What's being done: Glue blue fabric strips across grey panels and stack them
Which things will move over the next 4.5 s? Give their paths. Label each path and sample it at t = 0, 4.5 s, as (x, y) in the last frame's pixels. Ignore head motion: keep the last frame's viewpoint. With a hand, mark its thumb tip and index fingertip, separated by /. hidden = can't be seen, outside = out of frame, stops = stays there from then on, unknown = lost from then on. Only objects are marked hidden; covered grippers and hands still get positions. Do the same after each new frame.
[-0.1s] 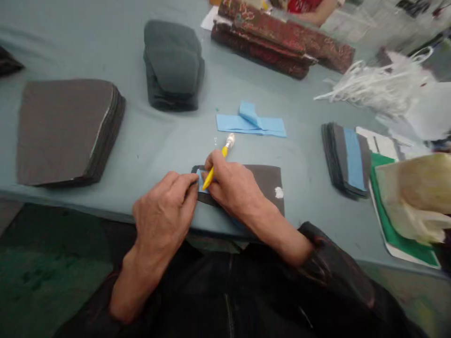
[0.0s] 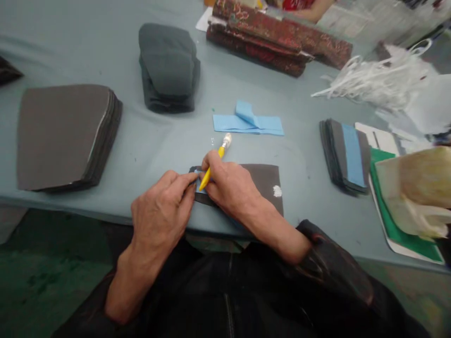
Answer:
yellow-handled glue brush: (216, 161) (300, 173)
blue fabric strip: (200, 181) (234, 183)
left hand: (189, 185)/(195, 177) (194, 182)/(190, 169)
right hand: (207, 177)/(205, 169) (277, 177)/(280, 176)

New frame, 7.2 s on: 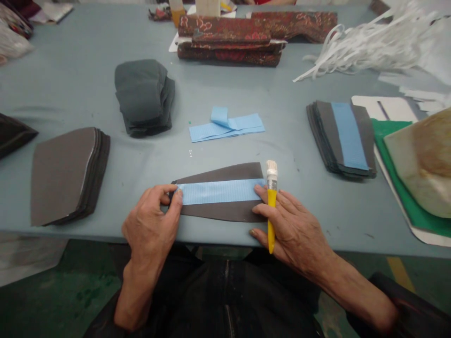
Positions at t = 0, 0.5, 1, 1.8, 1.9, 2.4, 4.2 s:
yellow-handled glue brush: (272, 206) (271, 206) (272, 207) (271, 205) (272, 205) (270, 208) (378, 219)
blue fabric strip: (220, 192) (219, 193) (218, 193) (211, 223) (211, 222) (210, 237) hidden
tapered grey panel: (223, 209) (223, 209) (223, 212) (219, 236) (219, 234) (219, 249) hidden
left hand: (175, 193)/(175, 190) (168, 201)/(164, 192) (198, 217)/(200, 209) (153, 253)/(149, 243) (160, 252)/(164, 242) (181, 253)/(177, 250) unknown
right hand: (252, 225)/(254, 215) (253, 224)/(254, 214) (255, 224)/(255, 214) (254, 228)/(255, 220) (254, 226)/(255, 221) (256, 231)/(256, 225) (353, 216)/(358, 219)

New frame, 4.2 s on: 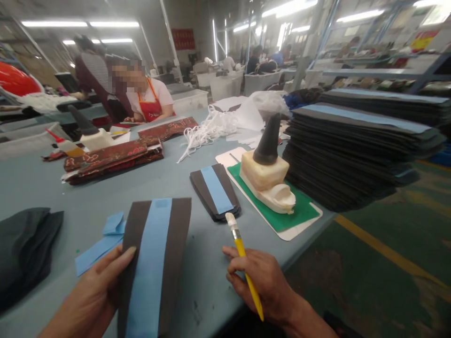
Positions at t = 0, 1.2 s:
right hand: (230, 273)/(228, 277) (244, 276)/(238, 285)

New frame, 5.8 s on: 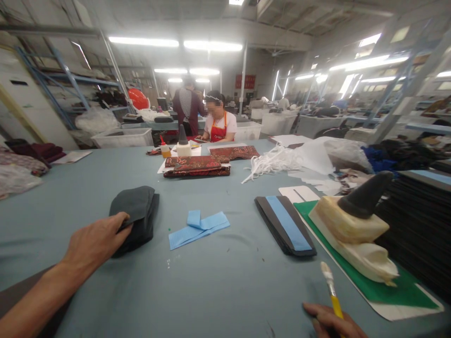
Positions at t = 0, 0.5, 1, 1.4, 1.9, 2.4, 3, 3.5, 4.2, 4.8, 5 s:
yellow-handled glue brush: hidden hidden (346, 331) (344, 327) (336, 336) (235, 314) (252, 314) (267, 315) outside (51, 324) (51, 329)
dark fabric piece with maroon underside: (133, 207) (144, 207) (163, 209) (220, 304) (199, 322) (190, 332) outside outside stops

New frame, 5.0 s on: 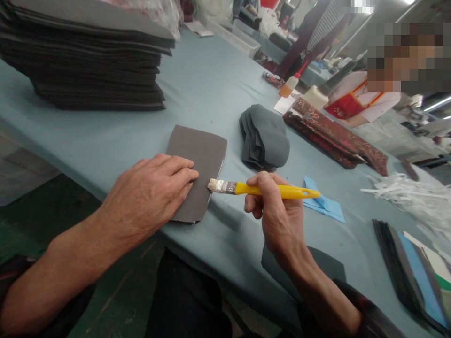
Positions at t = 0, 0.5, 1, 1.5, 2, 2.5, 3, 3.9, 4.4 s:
yellow-handled glue brush: (263, 190) (264, 230) (284, 226) (266, 193) (261, 167) (262, 153) (256, 139) (280, 138) (210, 174)
left hand: (189, 185)/(197, 179) (190, 185)/(197, 178) (190, 185)/(198, 177) (187, 186)/(195, 178) (184, 186)/(194, 177) (177, 190)/(193, 180) (177, 190)/(193, 182) (217, 196)/(214, 167) (222, 194)/(232, 174)
right hand: (258, 170)/(246, 186) (250, 204)/(241, 237) (263, 195)/(252, 225) (262, 169)/(252, 195) (257, 143)/(248, 168) (255, 133)/(248, 153) (249, 119)/(245, 140) (273, 101)/(258, 135) (179, 137)/(197, 184)

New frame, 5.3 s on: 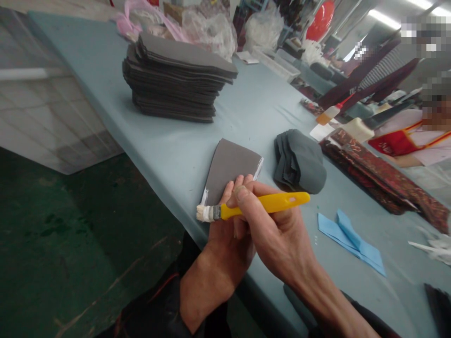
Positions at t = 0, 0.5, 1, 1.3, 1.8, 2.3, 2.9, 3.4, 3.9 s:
yellow-handled glue brush: (252, 206) (256, 192) (255, 176) (252, 173) (248, 153) (248, 135) (282, 116) outside hidden
left hand: (253, 210)/(263, 188) (256, 206)/(259, 188) (254, 215)/(260, 188) (252, 216)/(260, 191) (266, 217)/(260, 180) (265, 218)/(256, 185) (259, 214)/(257, 182) unknown
right hand: (233, 183)/(234, 216) (239, 169)/(238, 199) (240, 152)/(240, 182) (239, 150)/(239, 180) (237, 133)/(236, 156) (242, 116)/(236, 137) (279, 89)/(267, 116) outside/(410, 181) unknown

